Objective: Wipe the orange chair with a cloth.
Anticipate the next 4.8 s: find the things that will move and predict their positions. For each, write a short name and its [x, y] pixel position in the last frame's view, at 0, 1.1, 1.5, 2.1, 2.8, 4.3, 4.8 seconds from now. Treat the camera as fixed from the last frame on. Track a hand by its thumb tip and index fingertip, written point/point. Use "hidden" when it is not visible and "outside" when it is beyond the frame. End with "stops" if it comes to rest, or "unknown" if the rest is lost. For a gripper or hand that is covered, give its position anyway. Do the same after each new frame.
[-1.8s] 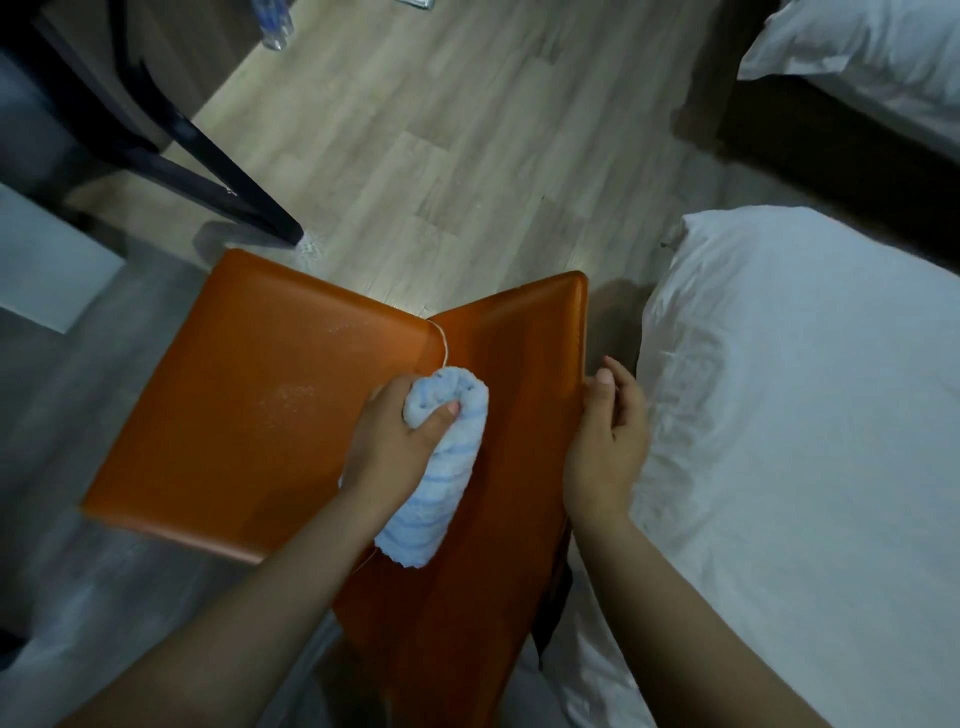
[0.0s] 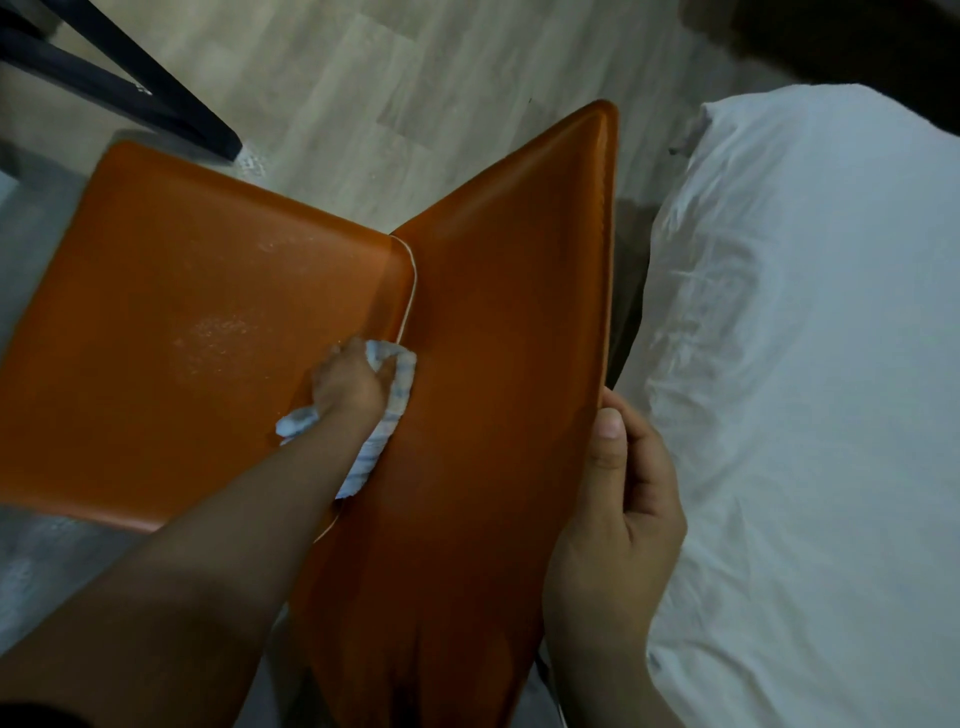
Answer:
blue and white striped cloth: [372, 416] [499, 484] [493, 471] [394, 451] [358, 446] [427, 653] [392, 576]
left hand: [390, 355]/[361, 348] [551, 389]/[516, 346] [528, 395]/[491, 347] [409, 392]/[386, 376] [368, 388]/[343, 390] [472, 560]/[437, 489] [427, 507]/[397, 459]
right hand: [624, 423]/[597, 384] [617, 456]/[595, 422] [605, 489]/[598, 439] [611, 491]/[597, 438] [613, 494]/[597, 444] [586, 602]/[551, 557] [590, 551]/[576, 512]

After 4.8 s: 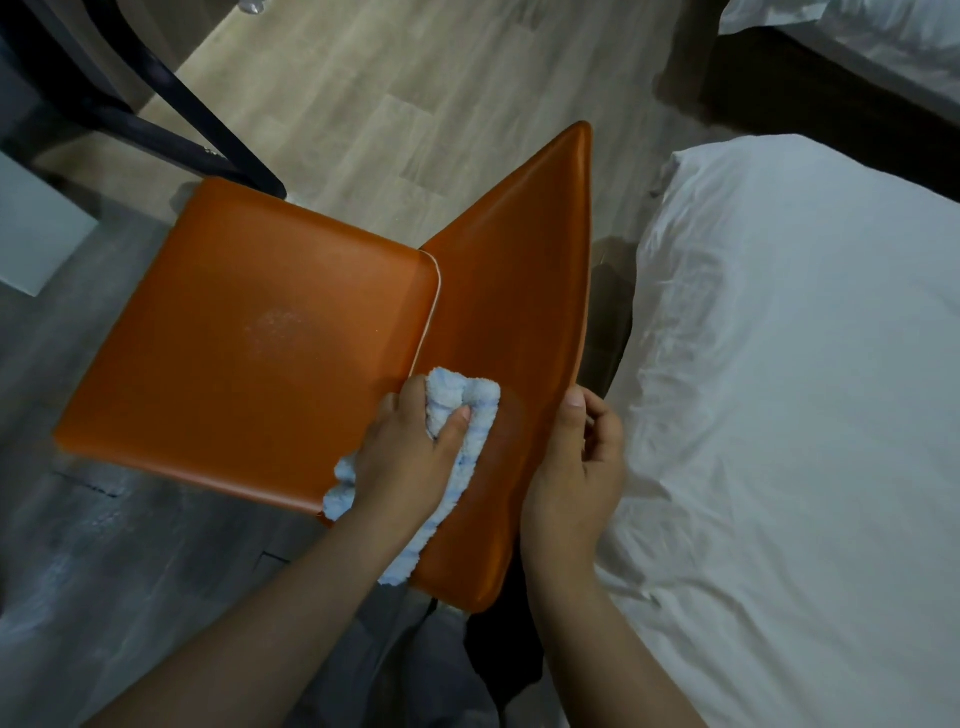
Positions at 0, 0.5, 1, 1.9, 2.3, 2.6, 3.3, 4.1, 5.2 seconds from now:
blue and white striped cloth: [435, 465] [395, 450] [379, 447] [434, 565] [425, 540] [407, 502] [351, 488] [380, 636] [366, 567]
left hand: [463, 405]/[438, 382] [418, 398]/[397, 387] [396, 403]/[376, 398] [474, 483]/[458, 445] [455, 460]/[441, 425] [432, 438]/[414, 418] [380, 447]/[363, 437] [440, 604]/[431, 510] [391, 493]/[384, 469]
right hand: [583, 398]/[574, 384] [583, 401]/[570, 386] [583, 402]/[570, 389] [590, 400]/[564, 395] [592, 404]/[562, 392] [591, 403]/[559, 399] [590, 405]/[556, 409] [589, 398]/[559, 392] [537, 470]/[562, 431]

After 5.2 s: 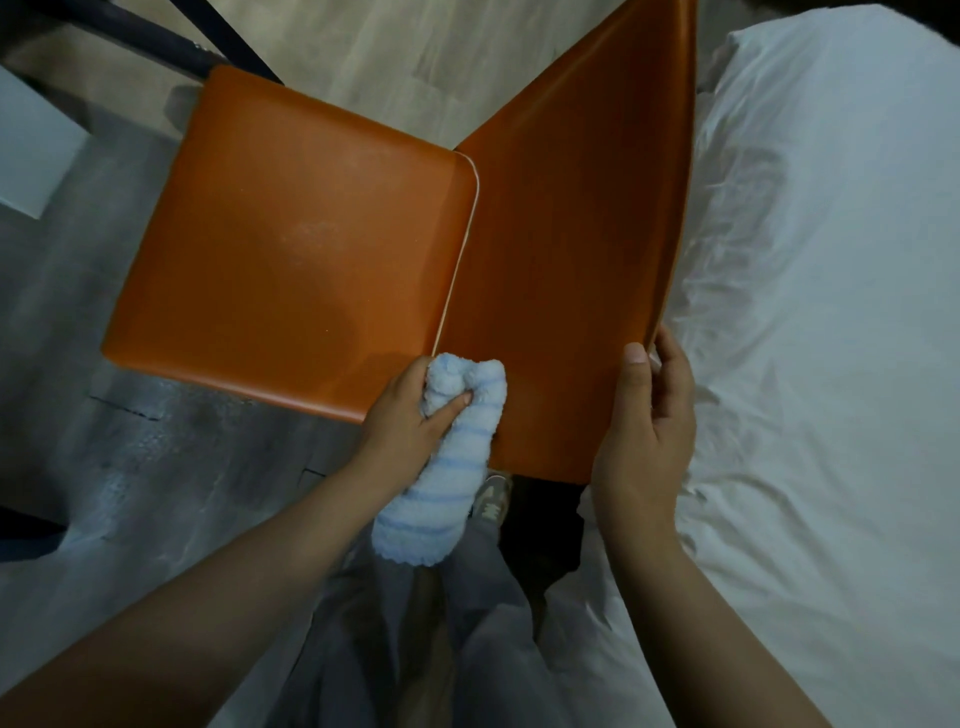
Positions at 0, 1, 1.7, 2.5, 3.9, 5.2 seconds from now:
blue and white striped cloth: [447, 458] [422, 436] [383, 428] [321, 456] hidden [255, 307]
left hand: [468, 388]/[455, 368] [444, 383]/[413, 361] [407, 397]/[388, 367] [369, 433]/[369, 409] unknown

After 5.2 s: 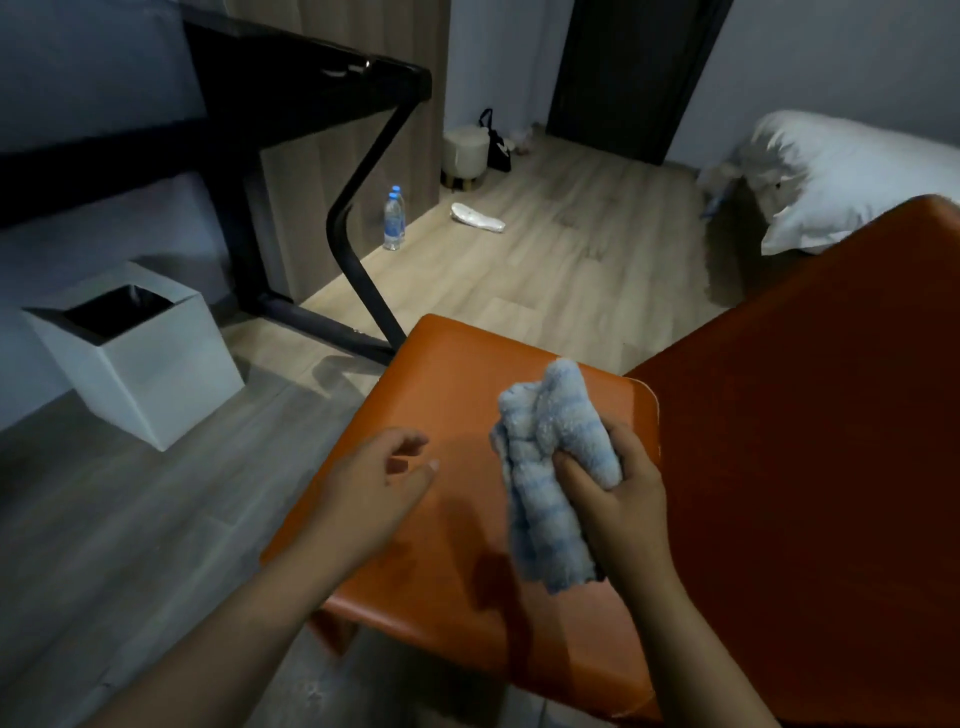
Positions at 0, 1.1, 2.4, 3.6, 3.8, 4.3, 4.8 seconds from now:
blue and white striped cloth: [552, 473] [658, 372] [582, 363] [434, 311] [462, 324] [543, 361] [639, 404]
left hand: [436, 458]/[434, 434] [485, 431]/[461, 383] [491, 446]/[461, 396] [423, 411]/[406, 367] [423, 412]/[407, 373] [426, 415]/[406, 394] [460, 445]/[437, 408]
right hand: [558, 450]/[564, 416] [669, 354]/[678, 335] [579, 351]/[602, 334] [430, 297]/[435, 288] unknown

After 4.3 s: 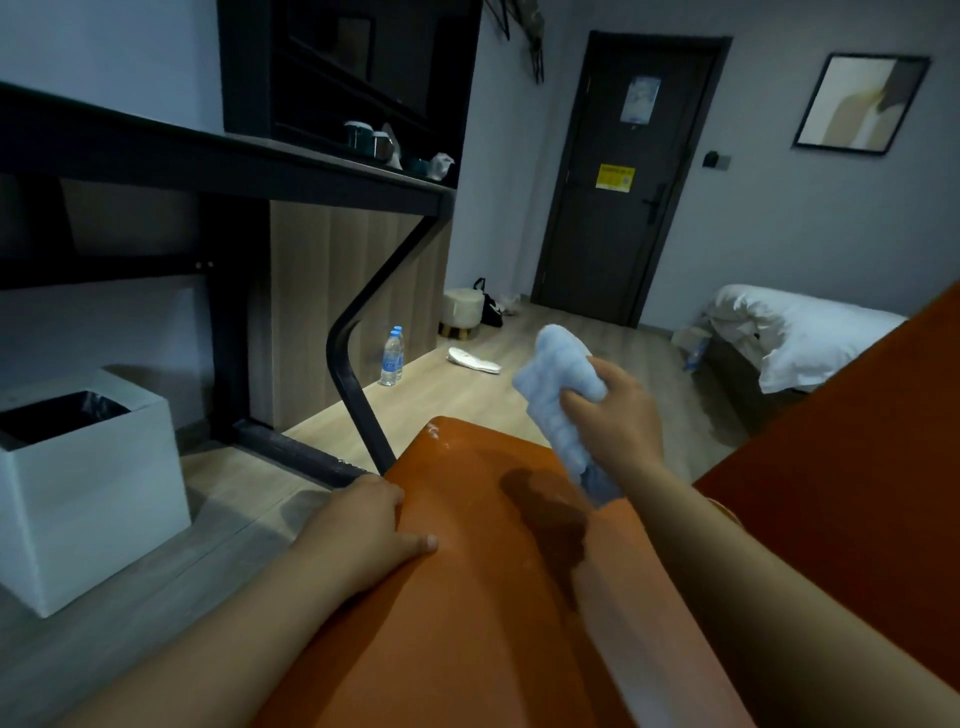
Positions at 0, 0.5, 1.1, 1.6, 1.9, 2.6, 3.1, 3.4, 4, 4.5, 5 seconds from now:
blue and white striped cloth: [591, 462] [734, 517] [720, 534] [647, 506] [598, 492] [499, 454] [438, 437] [500, 413] [716, 520] [752, 579] [692, 564]
left hand: [443, 529]/[414, 501] [501, 570]/[461, 515] [499, 588]/[452, 532] [495, 587]/[449, 529] [496, 586]/[446, 531] [417, 552]/[400, 506] [409, 554]/[392, 514] [412, 553]/[393, 509] [502, 608]/[484, 557] [503, 626]/[484, 581] [501, 620]/[483, 585]

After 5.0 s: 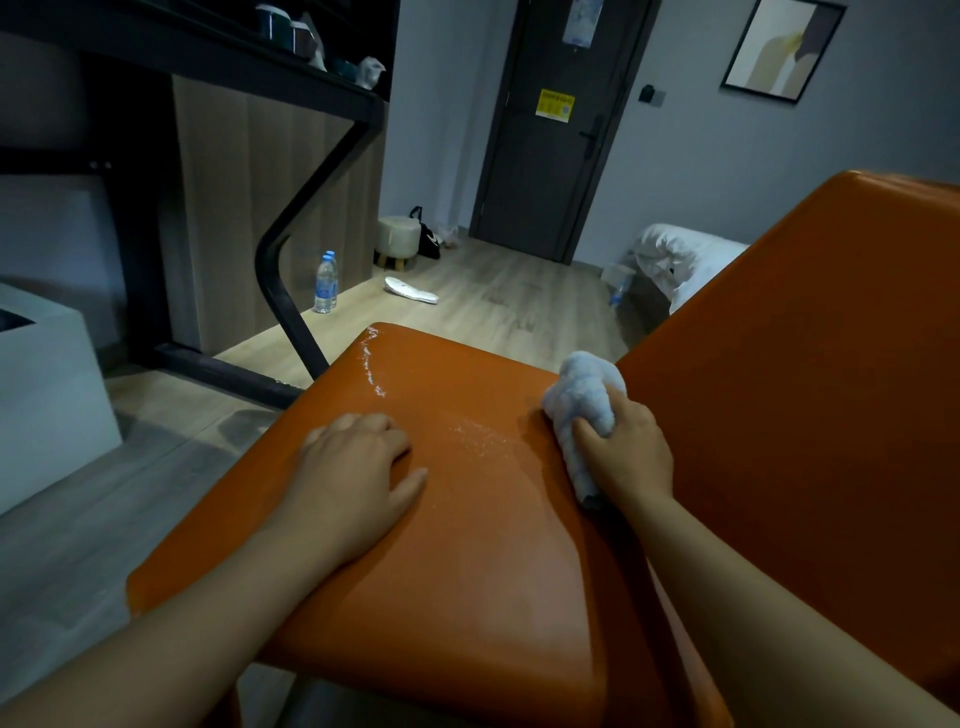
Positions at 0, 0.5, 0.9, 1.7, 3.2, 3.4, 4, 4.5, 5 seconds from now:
blue and white striped cloth: [585, 420] [537, 408] [468, 384] [403, 334] [625, 460] [613, 460] [515, 434] [407, 406] [394, 381]
left hand: [434, 454]/[420, 437] [375, 429]/[359, 408] [348, 432]/[340, 413] [333, 425]/[334, 417] [423, 487]/[412, 474] [423, 486]/[414, 476] [313, 464]/[306, 441] [296, 462]/[291, 435] [293, 461]/[292, 438]
right hand: [586, 409]/[592, 393] [543, 391]/[546, 380] [466, 371]/[477, 361] [420, 308]/[405, 316] [617, 460]/[658, 432] [605, 459]/[642, 427] [506, 432]/[542, 385] [398, 406]/[431, 353] [395, 367]/[482, 325]

